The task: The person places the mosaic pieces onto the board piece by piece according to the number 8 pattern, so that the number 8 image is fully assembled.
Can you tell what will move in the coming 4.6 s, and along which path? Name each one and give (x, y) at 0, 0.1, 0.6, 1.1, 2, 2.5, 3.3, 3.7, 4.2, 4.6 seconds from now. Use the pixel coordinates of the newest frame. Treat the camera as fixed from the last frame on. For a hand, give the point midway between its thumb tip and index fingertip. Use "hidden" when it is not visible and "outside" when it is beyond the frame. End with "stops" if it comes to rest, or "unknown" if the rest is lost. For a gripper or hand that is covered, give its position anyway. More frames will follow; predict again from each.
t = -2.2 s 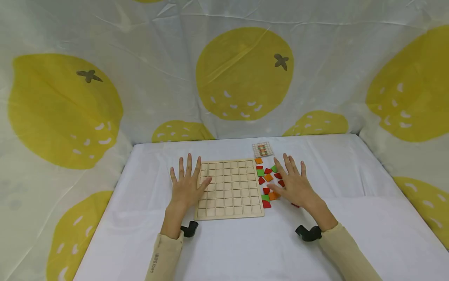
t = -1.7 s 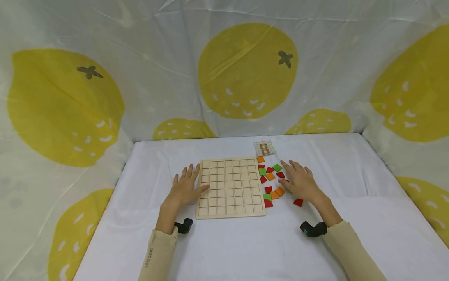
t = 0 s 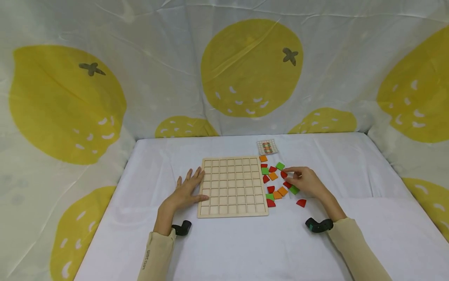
red quarter-circle mosaic piece: (284, 174) (284, 174) (283, 175) (283, 176) (280, 174) (255, 171) (241, 168) stops
right hand: (278, 176) (278, 176) (277, 177) (279, 179) (275, 177) (249, 174) (234, 168) (233, 168) (234, 168) (254, 173)

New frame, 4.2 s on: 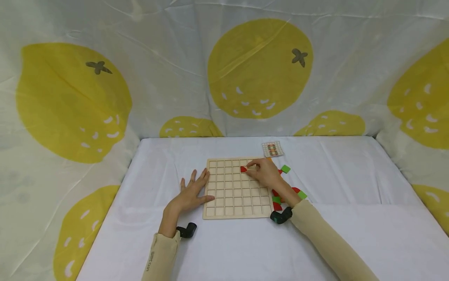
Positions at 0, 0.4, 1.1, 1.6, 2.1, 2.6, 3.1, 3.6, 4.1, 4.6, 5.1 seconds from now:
orange square mosaic piece: (290, 195) (290, 195) (290, 195) (290, 195) (289, 194) (288, 191) (276, 180) (257, 173) (244, 170) (240, 170) (238, 170)
right hand: (239, 170) (259, 175) (277, 182) (285, 193) (284, 196) (284, 193) (272, 182) (251, 174) (238, 172) (234, 170) (232, 169)

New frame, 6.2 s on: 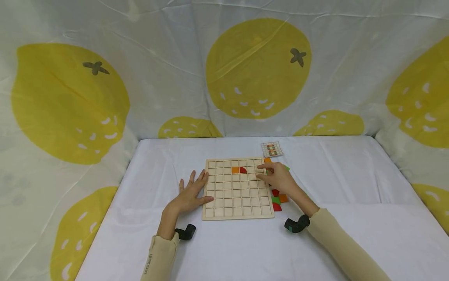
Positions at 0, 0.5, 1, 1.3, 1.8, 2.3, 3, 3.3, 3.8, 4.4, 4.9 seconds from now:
red quarter-circle mosaic piece: (278, 172) (278, 172) (278, 172) (278, 172) (277, 172) (279, 174) (285, 175) (286, 176) (287, 177) (279, 172) (257, 170)
right hand: (250, 173) (272, 176) (275, 179) (273, 174) (272, 173) (273, 175) (279, 179) (280, 178) (282, 179) (274, 173) (251, 172)

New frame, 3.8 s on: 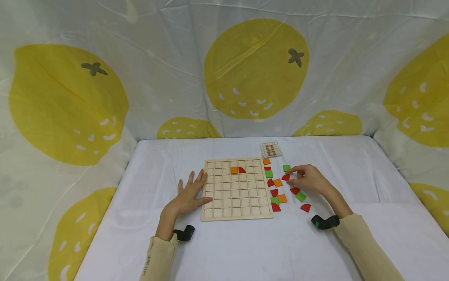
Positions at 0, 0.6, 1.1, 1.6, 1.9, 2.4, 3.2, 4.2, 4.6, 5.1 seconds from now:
red quarter-circle mosaic piece: (286, 177) (278, 172) (256, 170) (235, 171) (229, 171) stops
right hand: (281, 180) (272, 174) (250, 172) (229, 172) (223, 171) (222, 171) (224, 170) (266, 174) stops

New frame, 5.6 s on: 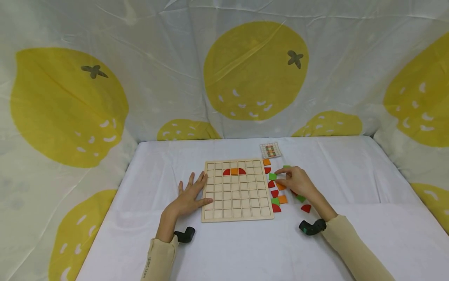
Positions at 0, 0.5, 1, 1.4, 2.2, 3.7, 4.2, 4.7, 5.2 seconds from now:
green square mosaic piece: (273, 177) (272, 175) (264, 173) (252, 177) (245, 178) stops
right hand: (269, 178) (268, 176) (260, 174) (247, 177) (240, 178) (261, 177) (265, 180) (265, 185) (269, 182)

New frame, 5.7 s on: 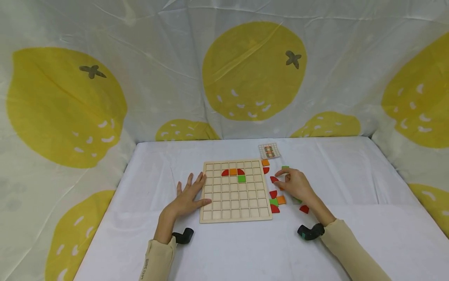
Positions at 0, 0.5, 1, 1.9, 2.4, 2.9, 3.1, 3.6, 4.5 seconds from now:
red quarter-circle mosaic piece: (274, 180) (272, 179) (272, 179) (274, 182) (274, 182) (257, 184) (249, 186) (245, 187) (242, 186)
right hand: (269, 180) (267, 182) (267, 182) (269, 184) (267, 183) (249, 187) (242, 188) (237, 188) (243, 184)

